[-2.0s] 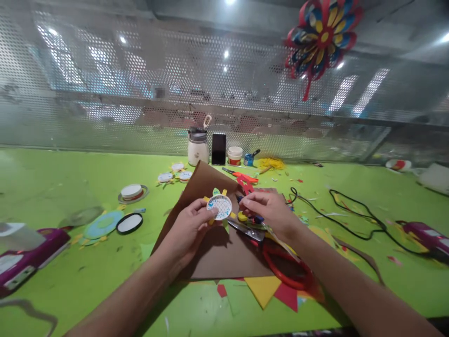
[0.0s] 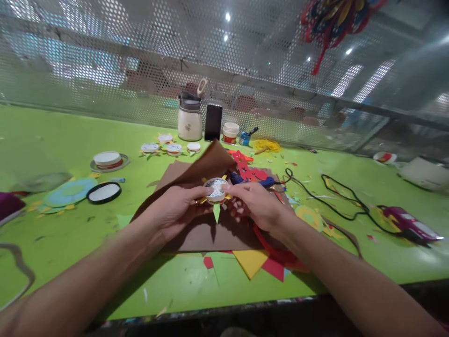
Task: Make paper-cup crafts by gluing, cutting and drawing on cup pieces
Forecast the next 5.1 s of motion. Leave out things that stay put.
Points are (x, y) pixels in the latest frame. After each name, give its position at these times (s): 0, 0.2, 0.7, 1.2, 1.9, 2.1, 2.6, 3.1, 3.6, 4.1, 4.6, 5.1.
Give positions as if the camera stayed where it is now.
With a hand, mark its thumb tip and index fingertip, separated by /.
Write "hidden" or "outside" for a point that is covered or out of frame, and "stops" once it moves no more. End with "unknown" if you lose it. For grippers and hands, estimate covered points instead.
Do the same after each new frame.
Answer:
paper-cup turtle with patterned shell: (217, 190) (216, 191) (221, 179) (215, 176) (225, 190) (226, 192) (227, 194) (227, 192) (223, 188) (222, 186) (222, 187) (225, 189)
left hand: (216, 193)/(219, 186) (215, 191)/(218, 188) (217, 193)/(225, 180) (230, 190)/(221, 173) (233, 212)/(238, 195) (235, 215)/(240, 197) (233, 213)/(241, 201) (236, 213)/(242, 198) (238, 206)/(239, 184) (238, 202)/(231, 179) (232, 204)/(234, 185) (235, 204)/(235, 189)
right hand: (217, 187)/(225, 202) (218, 186)/(224, 202) (227, 174)/(228, 191) (229, 170)/(227, 200) (233, 195)/(239, 198) (230, 196)/(239, 200) (229, 193)/(241, 200) (229, 191)/(241, 200) (226, 196)/(237, 199) (231, 192)/(237, 196) (231, 190)/(234, 194) (231, 193)/(237, 197)

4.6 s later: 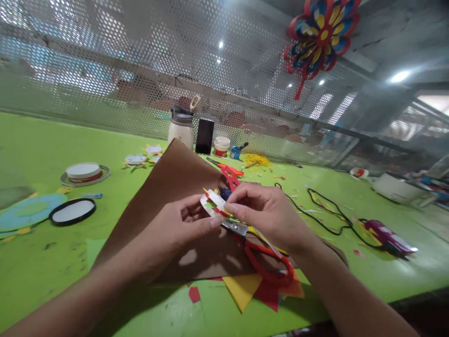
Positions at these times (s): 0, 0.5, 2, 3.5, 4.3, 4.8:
paper-cup turtle with patterned shell: (215, 205) (217, 207) (221, 213) (224, 222) (216, 199) (210, 193)
left hand: (225, 224)/(226, 203) (227, 225)/(228, 207) (229, 239)/(235, 219) (234, 240)/(244, 227) (229, 219)/(219, 191) unknown
right hand: (224, 209)/(227, 213) (223, 212)/(230, 216) (227, 225)/(240, 228) (231, 228)/(243, 238) (228, 225)/(225, 209) (233, 218)/(227, 227)

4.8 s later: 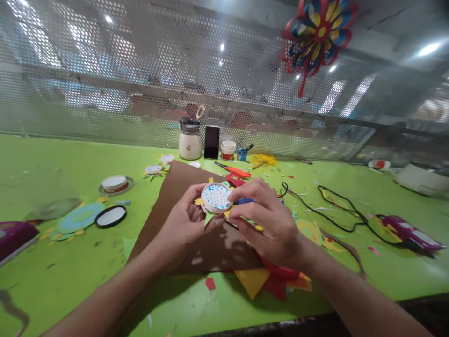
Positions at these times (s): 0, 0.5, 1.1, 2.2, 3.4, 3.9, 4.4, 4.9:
paper-cup turtle with patterned shell: (217, 198) (214, 197) (214, 201) (220, 202) (220, 201) (218, 204) (210, 200) (217, 207)
right hand: (237, 218)/(232, 225) (241, 218)/(235, 213) (220, 208)/(225, 217) (226, 199)/(221, 211) (225, 196)/(223, 210) (230, 190)/(227, 210) (239, 185)/(253, 204) (242, 179)/(242, 185)

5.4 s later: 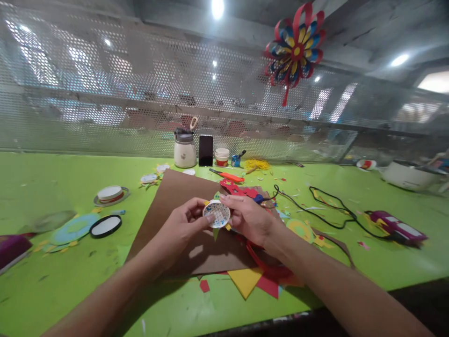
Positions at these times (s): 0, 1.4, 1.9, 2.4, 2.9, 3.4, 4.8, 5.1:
paper-cup turtle with patterned shell: (217, 214) (215, 214) (211, 210) (207, 210) (206, 211) (207, 209) (213, 215) (211, 212)
left hand: (221, 215)/(216, 211) (217, 216)/(215, 209) (216, 211)/(213, 205) (206, 200)/(205, 203) (201, 199)/(202, 199) (205, 205)/(209, 201) (216, 209)/(215, 210) (214, 208)/(212, 208)
right hand: (218, 197)/(219, 206) (222, 192)/(224, 209) (228, 185)/(223, 204) (209, 208)/(211, 209) (209, 210)/(211, 209) (210, 208)/(211, 206) (218, 200)/(222, 203) (224, 188)/(223, 200)

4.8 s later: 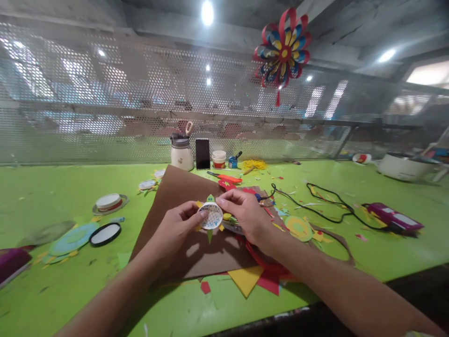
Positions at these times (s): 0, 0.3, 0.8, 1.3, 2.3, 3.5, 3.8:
paper-cup turtle with patterned shell: (210, 216) (209, 214) (198, 205) (196, 204) (185, 201) (87, 171) (59, 165)
left hand: (213, 211)/(212, 211) (211, 209)/(209, 210) (200, 202)/(200, 202) (200, 202)/(205, 198) (188, 197)/(186, 195) (95, 173)/(80, 167) (67, 168)/(34, 159)
right hand: (214, 201)/(219, 204) (219, 189)/(220, 201) (212, 199)/(213, 214) (202, 210)/(210, 217) (208, 200)/(213, 212) (189, 273)/(186, 247) (189, 271)/(185, 244)

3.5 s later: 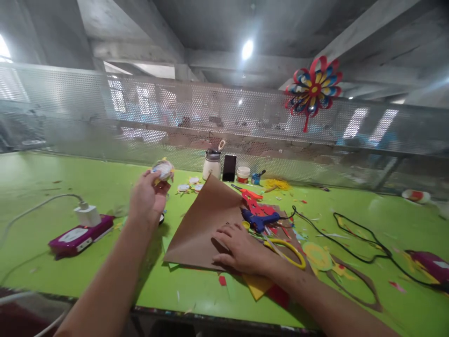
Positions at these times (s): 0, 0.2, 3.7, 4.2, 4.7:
paper-cup turtle with patterned shell: (162, 171) (153, 166) hidden hidden hidden
left hand: (166, 173)/(159, 168) (155, 168)/(144, 161) (186, 178)/(185, 173) (167, 157)/(164, 157) unknown
right hand: (213, 262)/(211, 241) (212, 260)/(211, 239) (230, 242)/(222, 237) (228, 244)/(225, 249) (228, 247)/(220, 243)

